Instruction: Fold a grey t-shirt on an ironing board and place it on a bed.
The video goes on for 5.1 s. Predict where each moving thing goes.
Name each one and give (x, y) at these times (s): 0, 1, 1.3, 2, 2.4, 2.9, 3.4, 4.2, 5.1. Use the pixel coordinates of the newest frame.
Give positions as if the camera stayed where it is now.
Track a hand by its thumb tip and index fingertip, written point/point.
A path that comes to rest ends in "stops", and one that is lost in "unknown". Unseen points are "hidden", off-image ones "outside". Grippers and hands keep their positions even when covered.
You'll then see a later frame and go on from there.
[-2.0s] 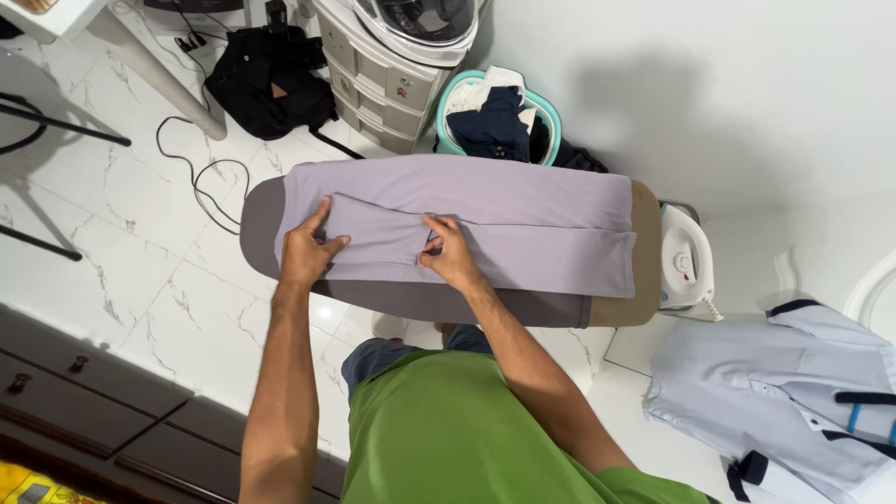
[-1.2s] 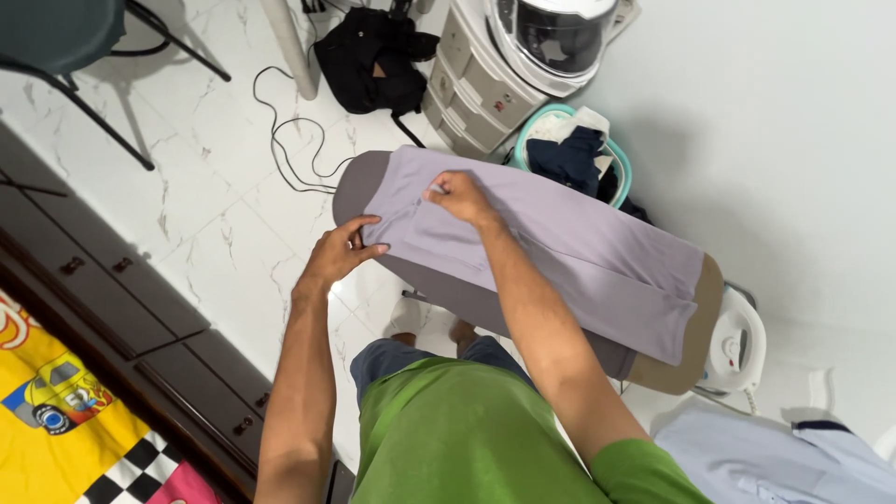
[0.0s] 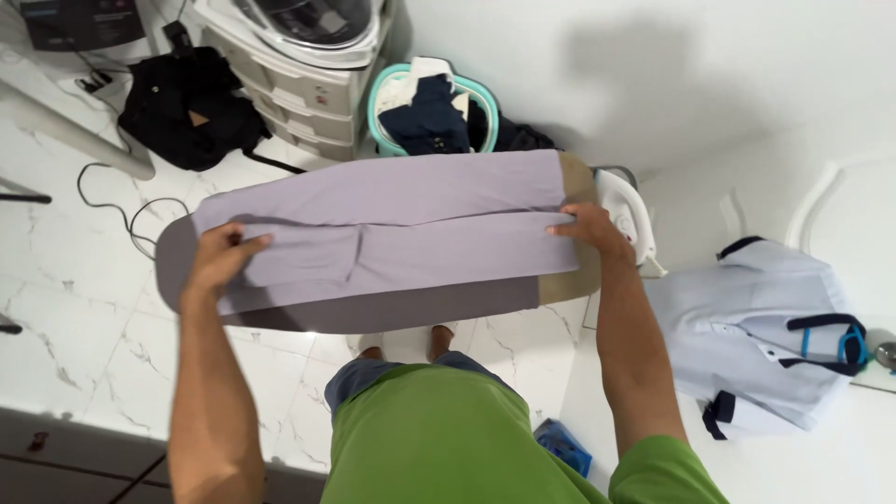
light grey t-shirt: (392, 228) (394, 224) (403, 223) (400, 230) (401, 232) (398, 228) (388, 246) (399, 252) (409, 271)
left hand: (270, 244)/(256, 247) (212, 292)/(203, 286) (242, 303)/(229, 278) (269, 258)/(248, 243) (294, 263)/(280, 230) (263, 256)/(242, 240) (210, 223)/(180, 221) (212, 227)/(196, 228) (275, 204)/(257, 199)
right hand: (549, 234)/(564, 213) (567, 258)/(572, 238) (531, 223)/(536, 201) (352, 256)/(347, 236) (352, 262)/(346, 236) (385, 265)/(376, 229) (546, 183)/(558, 179) (544, 161)/(550, 169) (522, 168)/(524, 169)

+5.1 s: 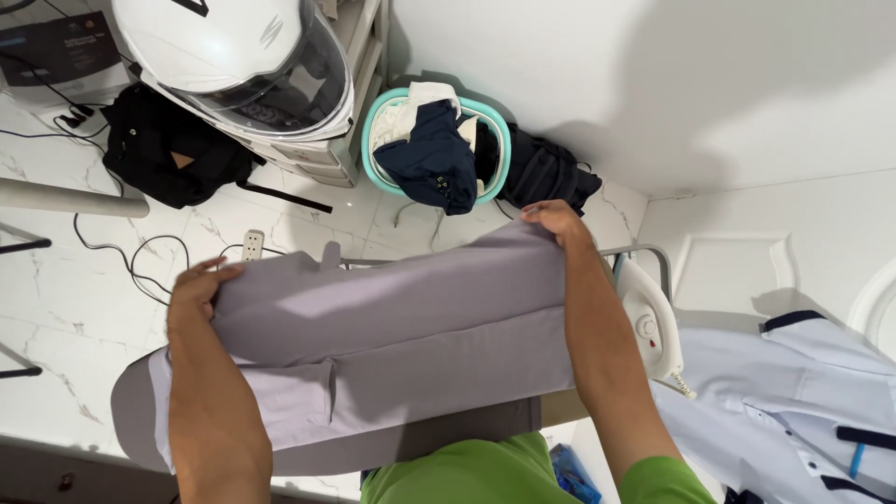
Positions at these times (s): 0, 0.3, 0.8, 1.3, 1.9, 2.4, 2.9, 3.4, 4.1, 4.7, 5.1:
light grey t-shirt: (389, 339) (389, 318) (370, 303) (381, 344) (366, 337) (362, 328) (341, 316) (381, 319) (378, 307) (378, 308) (369, 299)
left hand: (246, 273)/(231, 262) (193, 238)/(176, 224) (141, 239)/(122, 219) (227, 355)/(220, 325) (254, 373)/(233, 335) (221, 378)/(213, 367) (30, 390)/outside (242, 391)/(211, 376) (233, 395)/(209, 387) (208, 387)/(204, 381) (172, 335)/(190, 333)
right hand: (519, 219)/(523, 215) (539, 198)/(541, 195) (558, 175)/(560, 174) (575, 258)/(571, 251) (537, 296)/(541, 275) (557, 321)/(564, 320) (694, 310)/(720, 308) (552, 333)/(564, 326) (565, 341)/(563, 340) (565, 343)/(561, 346) (569, 279)/(567, 278)

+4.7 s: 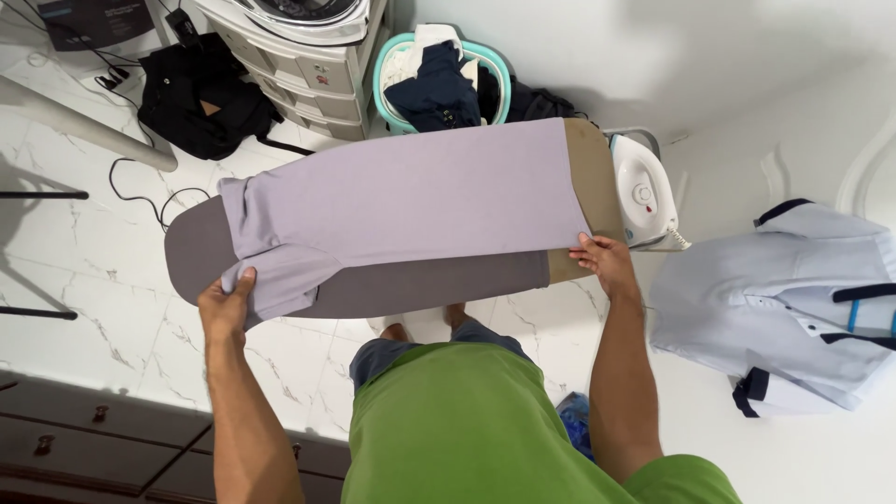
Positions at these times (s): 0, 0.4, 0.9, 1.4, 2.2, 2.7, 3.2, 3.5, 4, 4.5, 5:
light grey t-shirt: (406, 200) (398, 187) (379, 148) (398, 202) (390, 212) (398, 216) (391, 217) (390, 218) (386, 218) (392, 202) (393, 193)
left hand: (251, 270)/(247, 271) (223, 207)/(236, 216) (161, 236)/(169, 222) (263, 247)/(253, 251) (211, 193)/(185, 197) (222, 182)/(208, 191) (195, 198)/(193, 207) (167, 203)/(156, 207) (175, 203)/(148, 200) (268, 205)/(236, 186) (367, 265)/(341, 221)
right hand: (582, 234)/(578, 241) (582, 171)/(581, 176) (626, 174)/(635, 180) (573, 213)/(576, 216) (553, 148)/(555, 156) (543, 140)/(553, 144) (549, 136)/(555, 140) (553, 134)/(558, 136) (556, 135)/(561, 136) (558, 157)/(562, 157) (567, 213)/(576, 211)

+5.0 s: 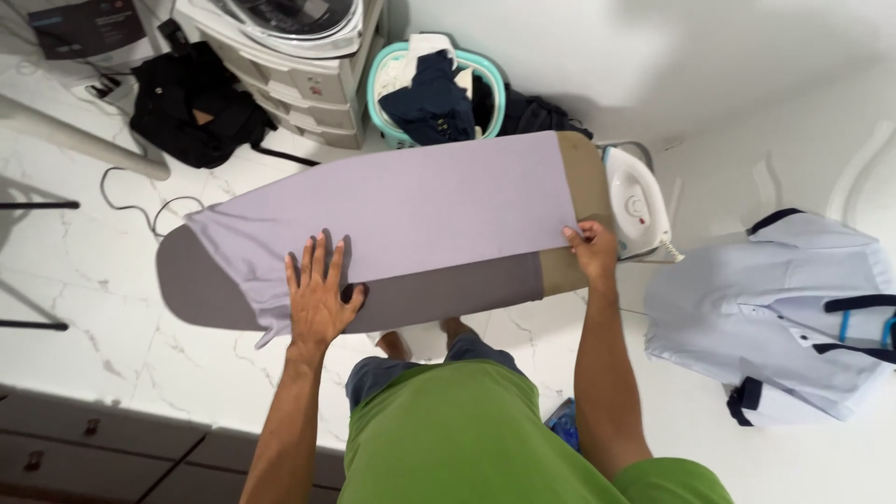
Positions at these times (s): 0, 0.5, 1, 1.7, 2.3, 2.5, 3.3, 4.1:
light grey t-shirt: (392, 213) (403, 209) (403, 208) (392, 212) (397, 210) (389, 214) (373, 206) (388, 212)
left hand: (367, 289)/(340, 244) (312, 312)/(338, 272) (327, 316)/(347, 289) (336, 296)/(335, 290) (398, 243)/(402, 213) (409, 244)/(410, 212) (405, 255)/(410, 214) (472, 248)/(478, 232)
right hand: (566, 229)/(576, 226) (575, 218)/(590, 216) (580, 213)/(593, 213) (427, 235)/(421, 210) (369, 330)/(368, 286) (403, 308)/(391, 298) (491, 232)/(523, 212) (562, 236)/(564, 226)

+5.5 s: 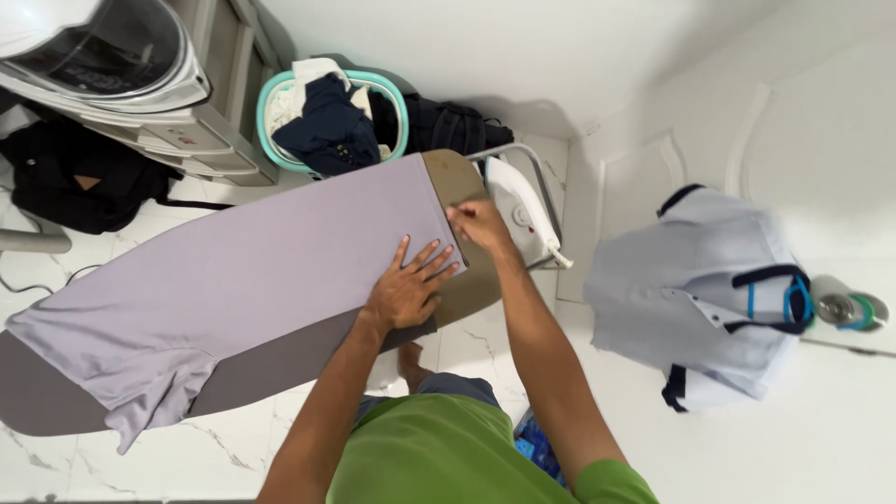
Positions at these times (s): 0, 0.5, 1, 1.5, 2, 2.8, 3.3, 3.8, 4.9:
left hand: (430, 302)/(454, 265) (447, 302)/(459, 271) (448, 304)/(459, 273) (446, 303)/(459, 271) (448, 302)/(460, 270) (447, 303)/(456, 273) (449, 303)/(461, 269) (447, 305)/(453, 276) (312, 286)/(291, 253)
right hand: (447, 213)/(449, 219) (417, 176)/(435, 183) (423, 166)/(432, 164) (418, 162)/(428, 162) (422, 166)/(433, 162) (415, 169)/(425, 166) (429, 157)/(422, 144) (412, 174)/(439, 148) (378, 259)/(389, 225)

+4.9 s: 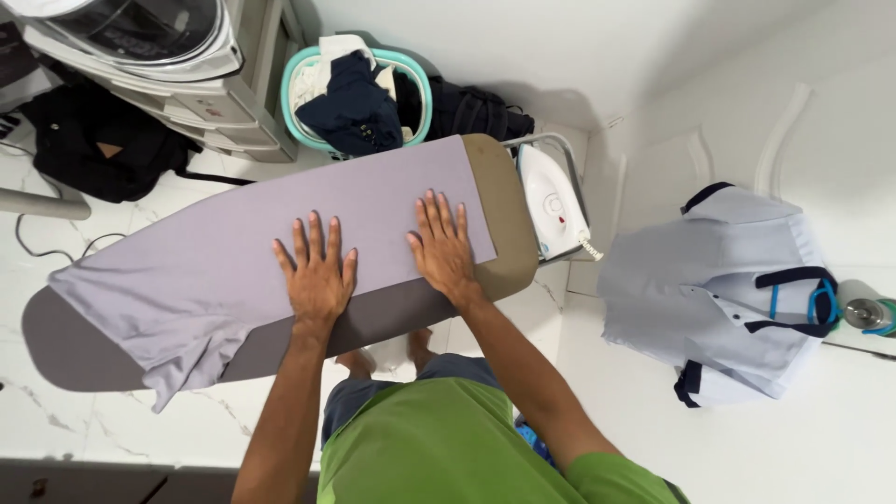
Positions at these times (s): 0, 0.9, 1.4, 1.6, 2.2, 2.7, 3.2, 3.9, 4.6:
light grey t-shirt: (287, 249) (303, 237) (300, 257) (307, 254) (307, 262) (301, 260) (302, 252) (292, 259) (294, 252)
left hand: (351, 254)/(332, 220) (185, 342)/(159, 328) (122, 269)/(86, 273) (137, 279)/(100, 275) (123, 273)/(88, 266) (120, 280)/(94, 278) (119, 285)/(95, 285) (103, 293)/(78, 291) (114, 292)/(100, 286)
right hand: (414, 232)/(426, 199) (381, 243)/(396, 209) (253, 323)/(231, 294) (267, 299)/(251, 270) (185, 308)/(167, 268) (184, 310)/(173, 264) (220, 281)/(208, 240) (190, 305)/(166, 285) (172, 261)/(172, 258)

